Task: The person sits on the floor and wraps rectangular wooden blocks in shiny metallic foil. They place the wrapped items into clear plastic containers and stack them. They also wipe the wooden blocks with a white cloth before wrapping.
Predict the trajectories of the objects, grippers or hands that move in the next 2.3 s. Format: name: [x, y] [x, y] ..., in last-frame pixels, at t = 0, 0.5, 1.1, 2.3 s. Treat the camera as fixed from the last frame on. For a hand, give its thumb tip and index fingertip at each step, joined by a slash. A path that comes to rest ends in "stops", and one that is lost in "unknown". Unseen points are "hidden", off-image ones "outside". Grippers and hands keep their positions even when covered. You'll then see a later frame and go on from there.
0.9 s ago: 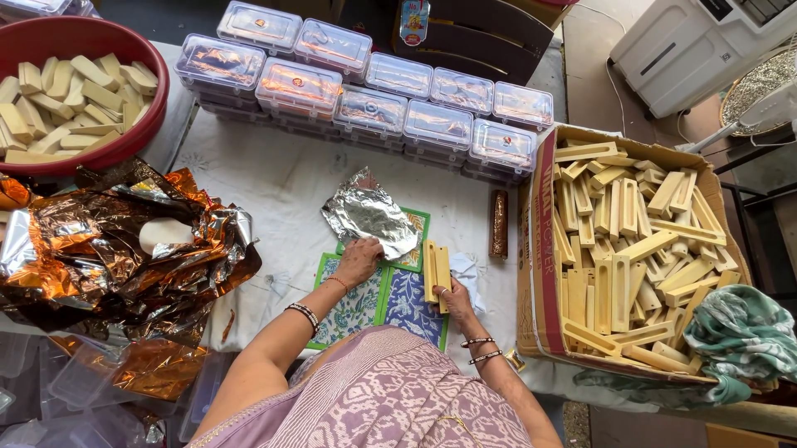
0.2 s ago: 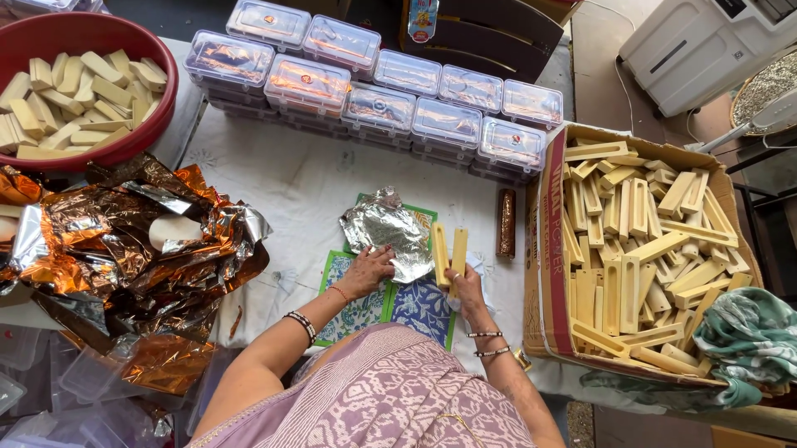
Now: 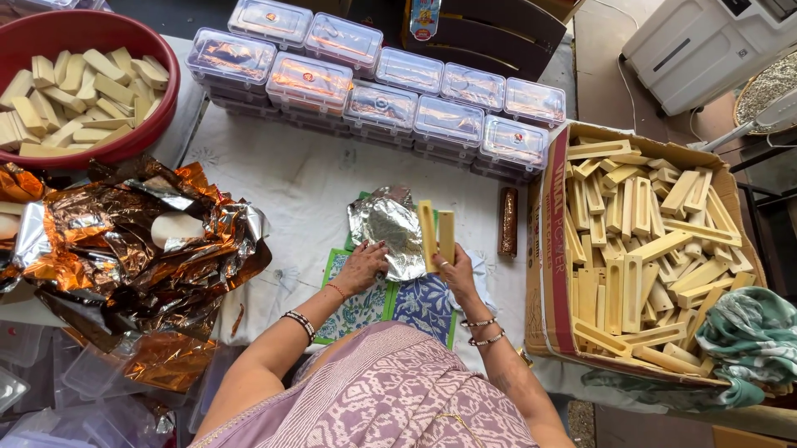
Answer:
crinkled silver foil sheet: [390, 231] [386, 216] stops
pair of slotted wooden blocks: [436, 236] [396, 248] [387, 245] [392, 243]
left hand: [377, 272]/[383, 274] [374, 257]/[373, 250] [369, 274]/[370, 265] [346, 177]/[342, 173]
right hand: [436, 254]/[437, 245] [406, 257]/[409, 247] [394, 255]/[398, 240] [404, 264]/[402, 238]

